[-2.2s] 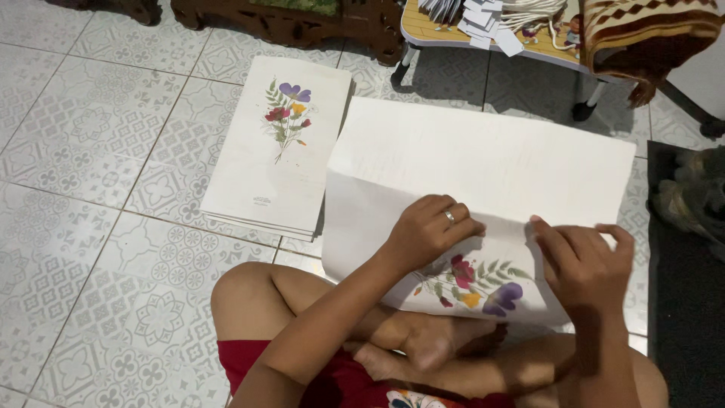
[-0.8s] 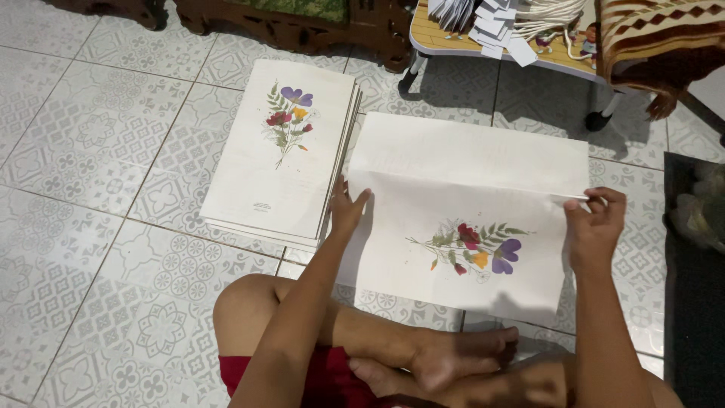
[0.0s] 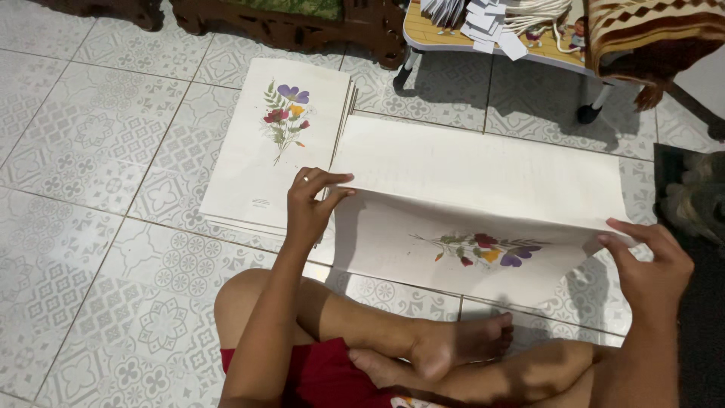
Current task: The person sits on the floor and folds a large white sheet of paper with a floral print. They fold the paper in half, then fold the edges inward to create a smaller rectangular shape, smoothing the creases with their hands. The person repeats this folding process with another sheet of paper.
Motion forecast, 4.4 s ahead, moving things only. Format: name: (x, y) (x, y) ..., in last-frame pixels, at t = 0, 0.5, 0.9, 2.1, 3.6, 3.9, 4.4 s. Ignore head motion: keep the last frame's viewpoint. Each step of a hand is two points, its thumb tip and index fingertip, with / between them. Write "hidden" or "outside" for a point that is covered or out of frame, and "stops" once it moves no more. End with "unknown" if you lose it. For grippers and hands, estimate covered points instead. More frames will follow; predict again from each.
large white paper sheet with floral print: (476, 209) (466, 232) (468, 242) (473, 247) (478, 233) (474, 246) (475, 247)
left hand: (353, 190)/(350, 178) (359, 213)/(364, 216) (378, 234)/(377, 236) (437, 241)/(430, 235) (443, 213)/(439, 169) (463, 227)/(456, 212) (489, 253)/(489, 206)
right hand: (601, 231)/(615, 221) (586, 253)/(591, 242) (481, 251)/(484, 229) (459, 241)/(458, 239) (623, 263)/(600, 254) (620, 264)/(584, 259) (594, 230)/(580, 244)

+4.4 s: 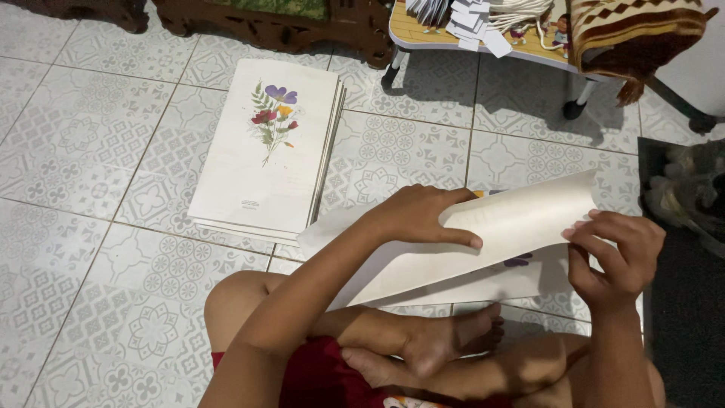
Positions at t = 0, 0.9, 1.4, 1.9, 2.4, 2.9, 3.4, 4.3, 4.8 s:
large white paper sheet with floral print: (464, 241) (454, 243) (454, 246) (454, 245) (456, 246) (455, 246) (444, 243) (495, 261) (499, 242)
left hand: (477, 247)/(477, 200) (434, 250)/(461, 215) (457, 240)/(468, 231) (456, 238)/(468, 234) (478, 244)/(488, 235) (486, 234)/(499, 230) (468, 230)/(488, 224) (400, 218)/(396, 209) (400, 226)/(393, 203)
right hand: (580, 222)/(566, 235) (565, 240)/(562, 250) (535, 241)/(561, 256) (558, 243)/(567, 235) (508, 252)/(516, 248) (522, 245)/(517, 241) (541, 240)/(525, 238) (634, 228)/(629, 238) (670, 223)/(672, 226)

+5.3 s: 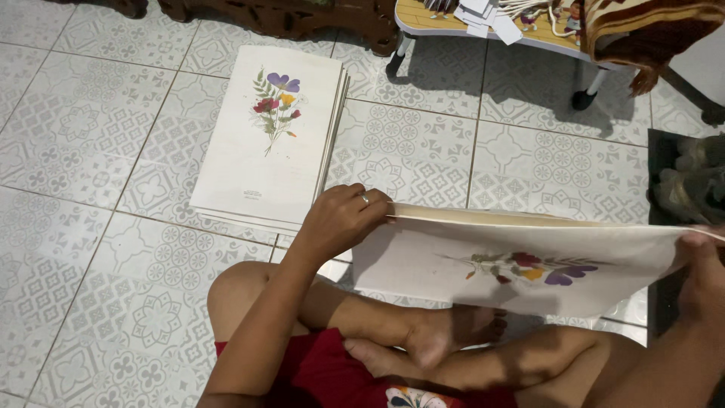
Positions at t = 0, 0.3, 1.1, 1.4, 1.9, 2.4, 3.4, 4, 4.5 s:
large white paper sheet with floral print: (510, 256) (496, 259) (500, 244) (498, 242) (498, 241) (476, 244) (476, 172) (441, 207) (414, 198)
left hand: (394, 209)/(380, 211) (402, 205)/(400, 213) (390, 242)/(383, 227) (386, 238)/(384, 235) (411, 230)/(415, 217) (434, 234)/(436, 226) (391, 235)/(378, 205) (429, 232)/(440, 246) (398, 229)/(408, 233)
right hand: (692, 236)/(689, 233) (629, 253)/(645, 233) (528, 231)/(509, 236) (535, 236)/(512, 245) (528, 228)/(509, 238) (473, 227)/(470, 224) (538, 218)/(524, 220) (444, 266)/(433, 244) (485, 284)/(470, 255)

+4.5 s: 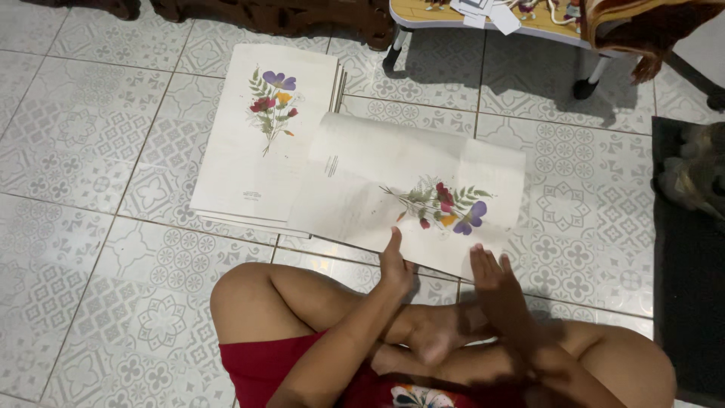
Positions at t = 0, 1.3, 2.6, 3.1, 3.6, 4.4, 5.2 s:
large white paper sheet with floral print: (412, 195) (427, 191) (464, 180) (456, 170) (465, 165) (461, 165) (460, 157)
left hand: (397, 227)/(407, 230) (382, 165)/(373, 128) (382, 221)/(360, 203) (376, 213)/(345, 183) (366, 204)/(349, 172) (361, 184)/(360, 189) (361, 193)/(358, 191)
right hand: (486, 280)/(470, 252) (484, 268)/(475, 246) (548, 237)/(561, 213) (536, 221)/(563, 191) (540, 223)/(565, 198) (547, 207)/(562, 222) (570, 200)/(567, 214)

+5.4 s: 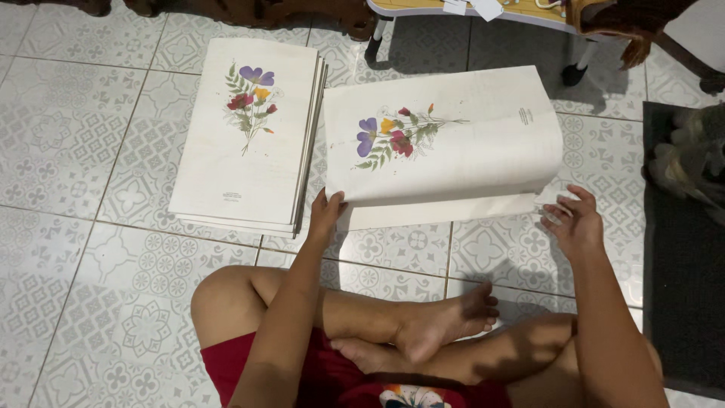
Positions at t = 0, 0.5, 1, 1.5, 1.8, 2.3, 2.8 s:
large white paper sheet with floral print: (442, 145) (441, 150) (442, 150) (435, 151) (431, 158) (431, 162) (433, 167)
left hand: (344, 191)/(338, 185) (345, 194)/(340, 187) (345, 197)/(343, 191) (351, 193)/(343, 191) (356, 196)/(343, 198) (356, 209)/(335, 208) (356, 210)/(328, 200)
right hand: (563, 200)/(566, 190) (517, 194)/(528, 189) (543, 183)/(538, 191) (538, 175)/(533, 186) (524, 191)/(534, 208) (519, 201)/(537, 201) (518, 207)/(533, 201)

